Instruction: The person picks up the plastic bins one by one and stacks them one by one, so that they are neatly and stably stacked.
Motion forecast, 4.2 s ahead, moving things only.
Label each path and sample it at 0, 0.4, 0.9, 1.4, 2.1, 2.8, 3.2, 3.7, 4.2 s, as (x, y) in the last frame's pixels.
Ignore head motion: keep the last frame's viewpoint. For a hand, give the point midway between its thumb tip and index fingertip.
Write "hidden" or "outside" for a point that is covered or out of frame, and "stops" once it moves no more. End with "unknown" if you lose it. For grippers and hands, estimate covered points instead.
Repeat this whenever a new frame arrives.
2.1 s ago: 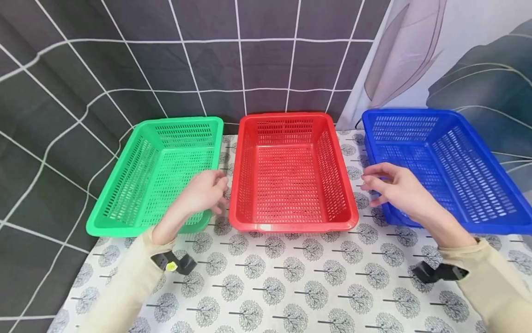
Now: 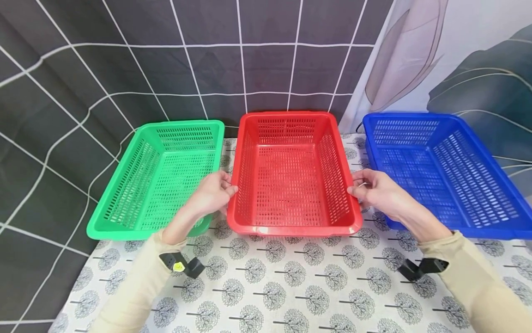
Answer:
red plastic basket: (291, 176) (290, 172) (285, 166) (274, 163) (250, 159) (223, 155) (204, 155) (183, 157) (167, 159)
left hand: (236, 190) (233, 186) (225, 179) (211, 174) (183, 171) (153, 163) (135, 163) (108, 163) (89, 166)
right hand: (353, 187) (356, 182) (354, 177) (346, 173) (321, 167) (294, 163) (272, 162) (248, 163) (225, 166)

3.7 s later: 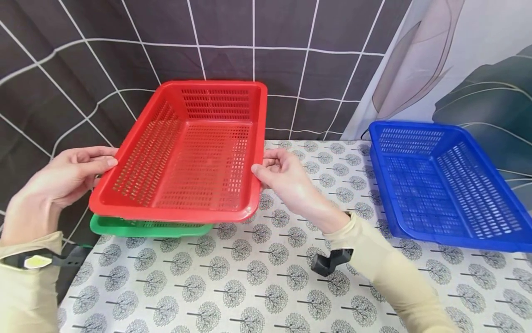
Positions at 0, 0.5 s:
red plastic basket: (194, 155) (177, 157)
left hand: (119, 158) (100, 161)
right hand: (258, 164) (235, 166)

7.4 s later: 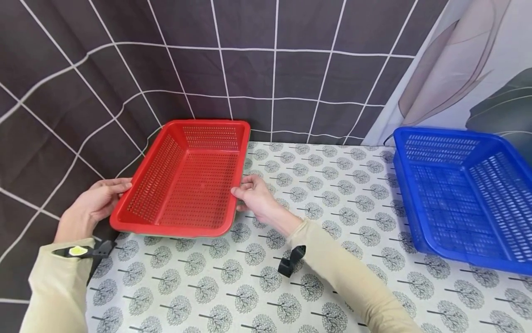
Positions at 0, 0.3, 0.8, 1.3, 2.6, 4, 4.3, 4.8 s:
red plastic basket: (191, 179) (194, 180) (206, 181) (220, 183) (265, 184) (310, 186) stops
green plastic basket: (169, 238) (172, 240) (188, 242) (209, 246) (258, 250) (307, 248) (308, 247) hidden
left hand: (134, 184) (137, 185) (147, 189) (163, 191) (210, 190) (255, 190) (257, 190) (254, 184)
right hand: (237, 188) (241, 188) (255, 190) (275, 191) (324, 196) (370, 198) (371, 198) (382, 194)

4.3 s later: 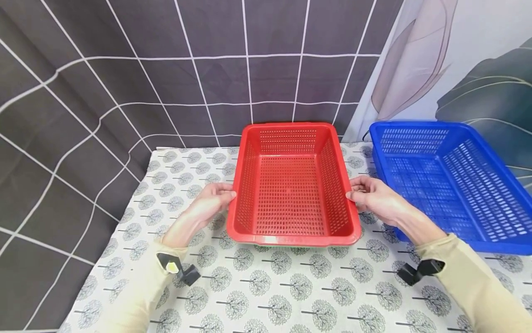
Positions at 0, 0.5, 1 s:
left hand: (240, 194) (236, 188) (301, 185)
right hand: (350, 193) (361, 188) (417, 180)

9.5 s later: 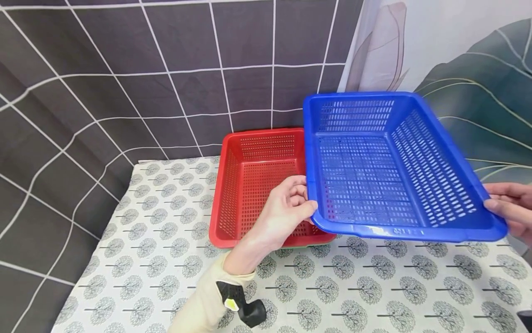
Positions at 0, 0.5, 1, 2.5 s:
blue plastic basket: (386, 168) (369, 168) (351, 165) hidden
left hand: (319, 194) (300, 193) (282, 193) unknown
right hand: (489, 196) (471, 195) (450, 193) unknown

